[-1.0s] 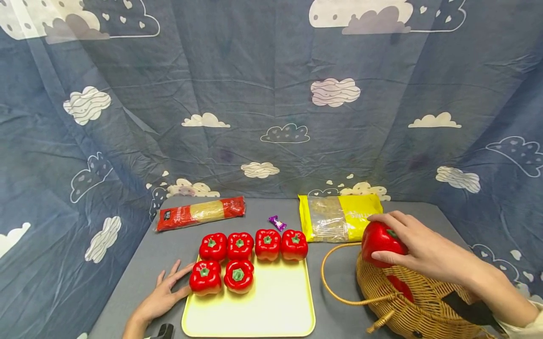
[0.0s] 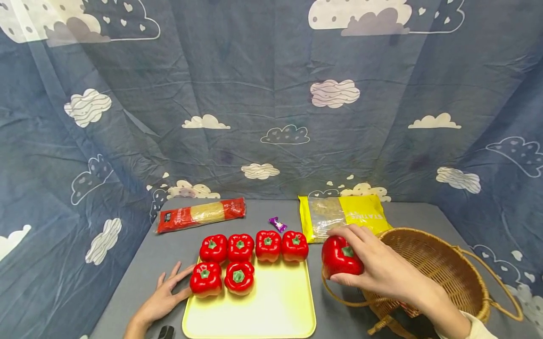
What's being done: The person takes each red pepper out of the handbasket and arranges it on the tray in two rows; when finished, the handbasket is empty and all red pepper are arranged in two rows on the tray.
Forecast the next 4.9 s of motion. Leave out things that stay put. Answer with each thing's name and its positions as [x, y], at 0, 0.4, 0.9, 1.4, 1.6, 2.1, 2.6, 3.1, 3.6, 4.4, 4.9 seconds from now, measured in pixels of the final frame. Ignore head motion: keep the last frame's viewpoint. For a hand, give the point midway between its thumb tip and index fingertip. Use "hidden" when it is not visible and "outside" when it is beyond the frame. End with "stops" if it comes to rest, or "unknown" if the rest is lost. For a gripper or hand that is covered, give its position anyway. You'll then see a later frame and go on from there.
red bell pepper: [343, 257] [319, 264] [290, 270] [277, 267] [275, 268] [274, 269] [272, 272] stops
right hand: [335, 256] [312, 264] [286, 268] [273, 268] [272, 269] [273, 270] [271, 273] [272, 270] [271, 272] [277, 272] [315, 260]

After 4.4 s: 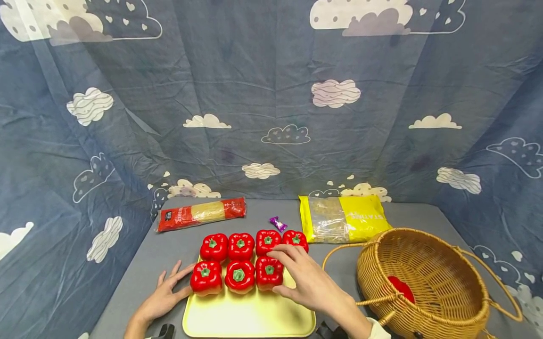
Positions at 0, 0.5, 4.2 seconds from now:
right hand: [278, 271] [316, 259] [393, 277]

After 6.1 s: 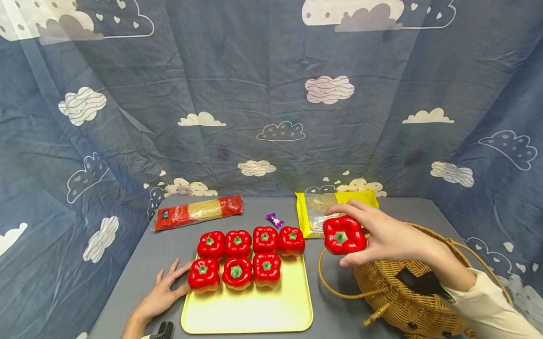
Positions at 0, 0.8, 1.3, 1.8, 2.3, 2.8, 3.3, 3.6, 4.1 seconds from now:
red bell pepper: [344, 235] [305, 247] [298, 260] [297, 261] [297, 265] stops
right hand: [338, 237] [305, 248] [299, 258] [299, 259] [301, 262] stops

